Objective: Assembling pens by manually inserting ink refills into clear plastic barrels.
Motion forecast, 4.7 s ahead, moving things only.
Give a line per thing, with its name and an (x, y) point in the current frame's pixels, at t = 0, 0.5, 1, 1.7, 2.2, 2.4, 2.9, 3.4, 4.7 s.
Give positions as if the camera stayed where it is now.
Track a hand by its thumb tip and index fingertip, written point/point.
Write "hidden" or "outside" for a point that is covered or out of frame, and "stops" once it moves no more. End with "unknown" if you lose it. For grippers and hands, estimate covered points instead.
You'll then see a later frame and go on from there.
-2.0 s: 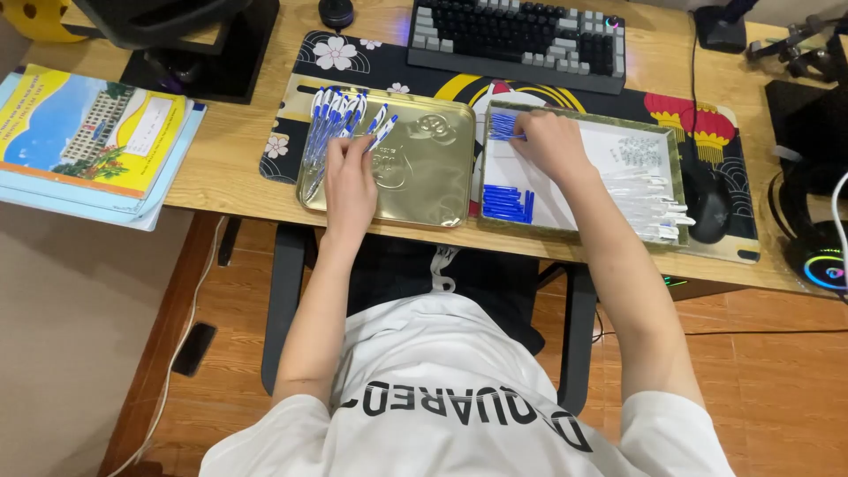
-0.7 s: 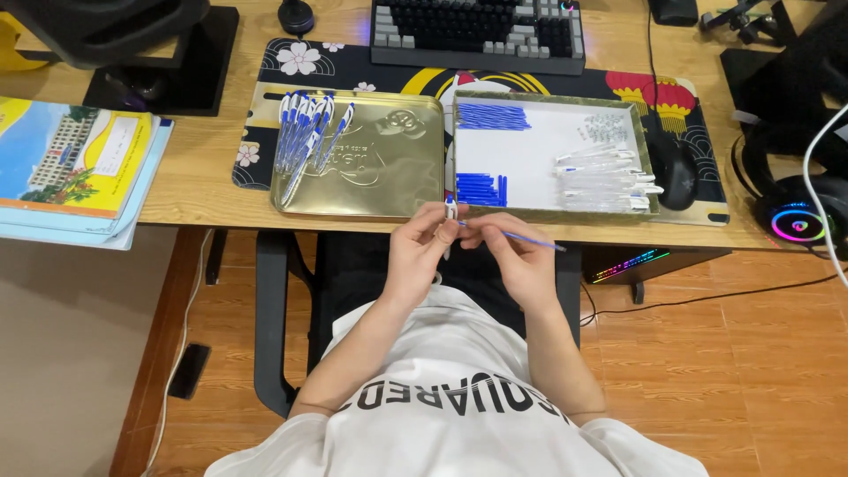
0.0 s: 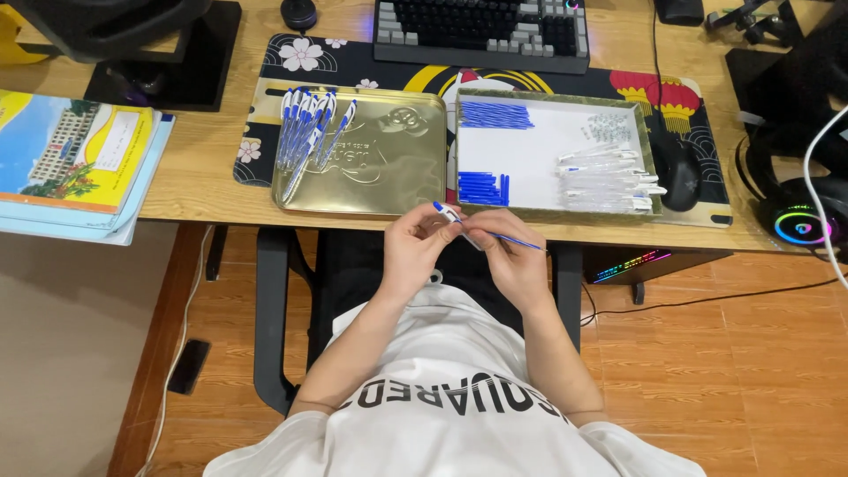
blue ink refill: (511, 238) (518, 209) (546, 224) (475, 145) (496, 135) (583, 112) (692, 123) hidden (688, 140)
clear pen barrel with white clip: (458, 227) (463, 221) (472, 228) (429, 191) (421, 209) (426, 211) (441, 235) (473, 226) (608, 153)
blue pen plunger: (439, 207) (474, 213) (497, 213) hidden hidden hidden hidden hidden hidden
blue ink refill: hidden hidden hidden hidden (422, 233) (426, 231) (442, 243) (477, 229) (483, 203)
left hand: (462, 221)/(457, 204) (475, 226)/(466, 211) (483, 231)/(477, 218) (434, 199)/(432, 189) (422, 196)/(414, 166) (425, 197)/(417, 170) (437, 204)/(439, 191) (429, 199)/(433, 194) (474, 225)/(477, 214)
right hand: (470, 225)/(462, 227) (497, 214)/(478, 205) (503, 208)/(499, 205) (471, 165)/(470, 160) (481, 135)/(479, 151) (563, 108)/(556, 121) (681, 126)/(685, 154) (563, 191)/(550, 189) (645, 141)/(643, 135)

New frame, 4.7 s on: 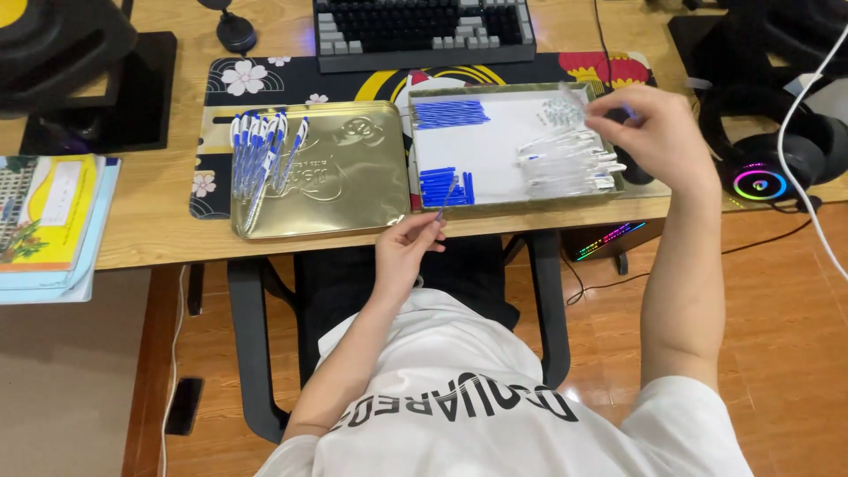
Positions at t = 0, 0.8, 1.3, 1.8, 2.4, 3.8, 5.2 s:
blue ink refill: (629, 115) (584, 118) (561, 119) (502, 129) (534, 83) (556, 108) (559, 107)
blue ink refill: (444, 203) (438, 190) (445, 186) (436, 184) (428, 177) (432, 181) (434, 182)
left hand: (438, 226)/(440, 214) (433, 220)/(435, 208) (436, 221)/(437, 210) (428, 219)/(427, 208) (421, 215)/(423, 204) (425, 218)/(427, 208) (426, 219)/(428, 209)
right hand: (589, 121)/(587, 116) (574, 141)/(572, 132) (538, 124)/(537, 125) (458, 148)/(451, 142) (527, 108)/(559, 109) (558, 131)/(558, 134) (563, 132)/(562, 132)

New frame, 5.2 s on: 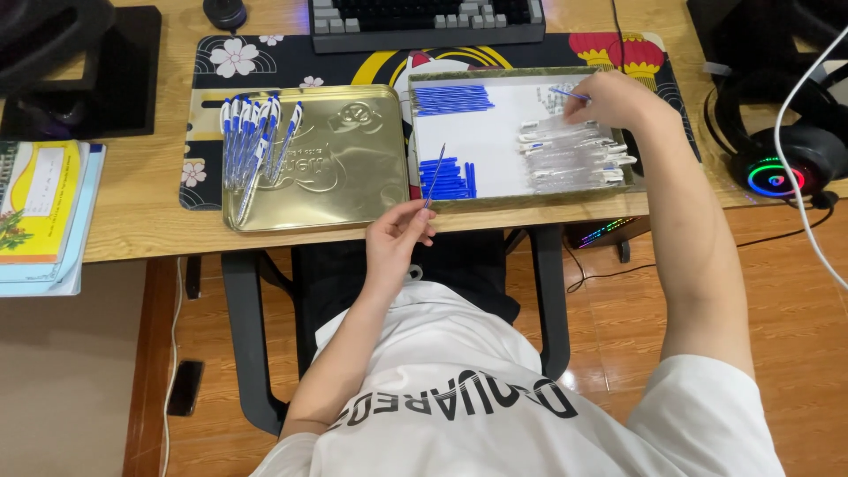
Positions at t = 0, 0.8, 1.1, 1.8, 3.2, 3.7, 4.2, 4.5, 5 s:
blue ink refill: (568, 94) (502, 111) (471, 119) (513, 84) (527, 212) (482, 239) (473, 256) (477, 265) (472, 251)
clear pen barrel with white clip: hidden hidden hidden hidden (370, 180) (408, 225) (409, 223) (413, 225) (415, 228)
blue pen plunger: hidden hidden hidden hidden (392, 148) (395, 191) (386, 198) (382, 199) (388, 204)
left hand: (426, 214)/(429, 203) (426, 217)/(426, 203) (397, 205)/(390, 177) (327, 169)/(330, 155) (380, 189)/(381, 164) (412, 222)/(413, 202) (414, 220)/(405, 203) (419, 225)/(409, 207) (418, 224)/(409, 208)
right hand: (572, 121)/(570, 121) (417, 192)/(414, 183) (438, 126)/(432, 111) (526, 106)/(532, 106) (493, 199)/(470, 201) (455, 229)/(431, 227) (433, 231)/(420, 221) (430, 235)/(416, 228) (433, 235)/(417, 229)

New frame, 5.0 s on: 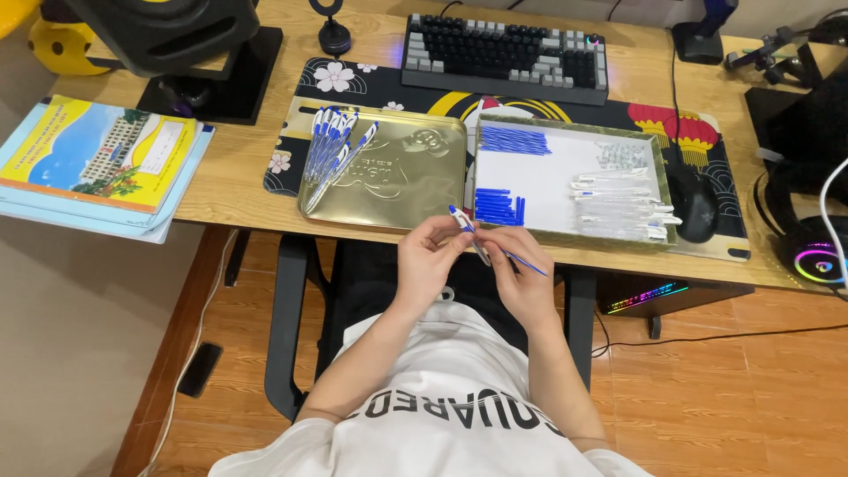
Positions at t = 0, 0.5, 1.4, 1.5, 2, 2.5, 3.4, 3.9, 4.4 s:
blue ink refill: (522, 261) (524, 264) (541, 242) (542, 242) (556, 226) (516, 221) (506, 224) (649, 178) (585, 193)
clear pen barrel with white clip: (472, 235) (471, 233) (487, 244) (489, 245) (471, 222) (452, 227) (507, 213) (647, 145) (588, 104)
blue pen plunger: (452, 209) (449, 208) (504, 231) (510, 234) (524, 214) hidden hidden hidden hidden
blue ink refill: hidden hidden hidden hidden hidden (454, 247) (502, 215) (507, 212) (485, 193)
left hand: (473, 234)/(467, 219) (473, 232)/(469, 214) (496, 251)/(490, 230) (496, 251)/(492, 233) (473, 231)/(474, 215) (454, 219)/(444, 181) (472, 226)/(479, 221) (487, 241)/(493, 231) (474, 229)/(480, 219)
right hand: (489, 241)/(476, 233) (486, 237)/(475, 230) (505, 233)/(510, 206) (495, 236)/(497, 222) (522, 213)/(527, 205) (505, 220)/(495, 209) (491, 222)/(491, 210) (618, 151)/(620, 154) (545, 136)/(549, 130)

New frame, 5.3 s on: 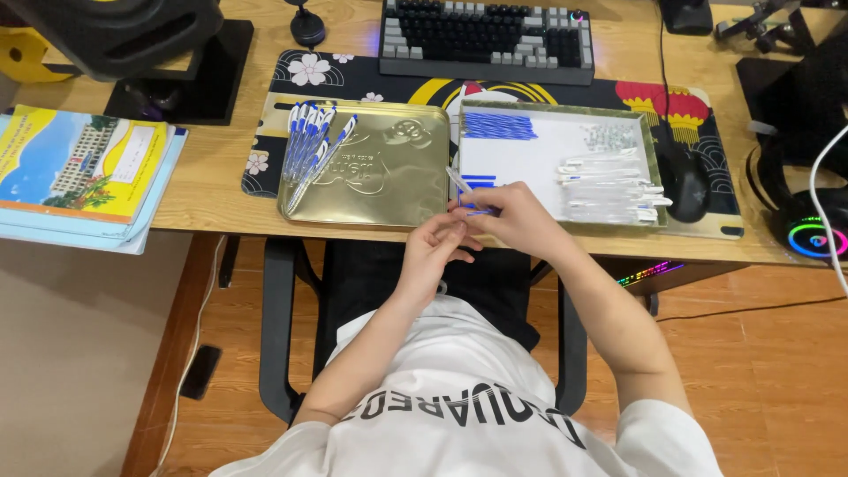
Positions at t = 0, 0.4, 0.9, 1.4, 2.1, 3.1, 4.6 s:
blue ink refill: (477, 207) (526, 189) (583, 169) (636, 151) (643, 132) (542, 241) (512, 228)
clear pen barrel with white clip: (462, 187) (503, 121) (499, 114) (602, 167) hidden hidden hidden
clear pen barrel with white clip: (333, 146) (333, 146) (333, 146) (333, 146) (333, 146) (344, 163) (463, 246)
blue pen plunger: hidden hidden hidden hidden (356, 118) (383, 142) (482, 227)
left hand: (464, 227)/(469, 217) (464, 226)/(475, 211) (466, 230)/(479, 223) (451, 219)/(463, 213) (341, 157)/(337, 145) (354, 167)/(345, 160) (472, 242)/(476, 226)
right hand: (464, 216)/(451, 199) (526, 137)/(524, 131) (515, 133)/(521, 125) (632, 173)/(636, 166) (625, 137)/(622, 140) (516, 229)/(500, 235) (491, 234)/(481, 211)

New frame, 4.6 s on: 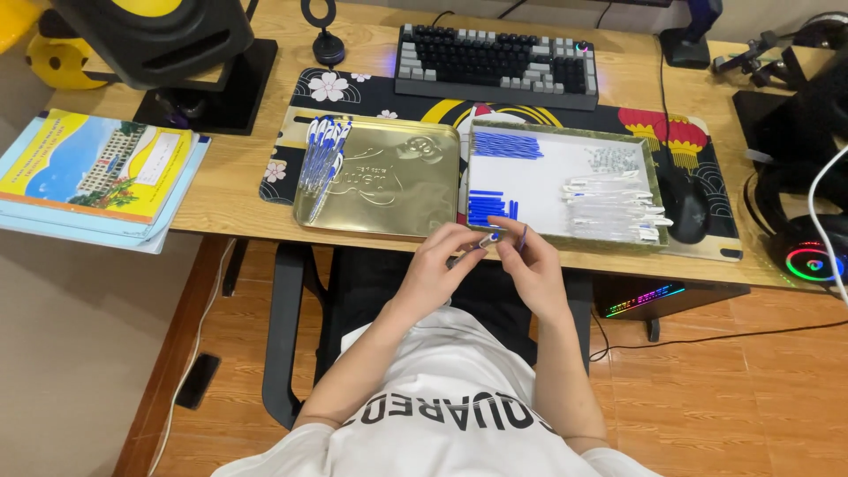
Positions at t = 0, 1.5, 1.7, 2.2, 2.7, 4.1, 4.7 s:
blue ink refill: (522, 238) (534, 265) (522, 257) (558, 240) (601, 225) (496, 217) (525, 225)
clear pen barrel with white clip: (482, 244) (469, 203) (468, 205) (466, 221) (484, 238) (448, 225) (476, 212)
blue pen plunger: (493, 237) (445, 197) (454, 205) (484, 215) (539, 220) hidden hidden
blue ink refill: hidden hidden hidden hidden hidden (452, 248) (488, 216)
left hand: (483, 251)/(487, 235) (474, 210)/(474, 193) (477, 214)/(474, 202) (486, 232)/(473, 214) (495, 245)/(495, 231) (446, 221)/(446, 193) (447, 218)/(451, 214)
right hand: (501, 243)/(492, 222) (497, 221)/(490, 216) (488, 214)/(483, 207) (538, 225)/(514, 203) (547, 212)/(536, 214) (481, 222)/(479, 217) (480, 221)/(475, 208)

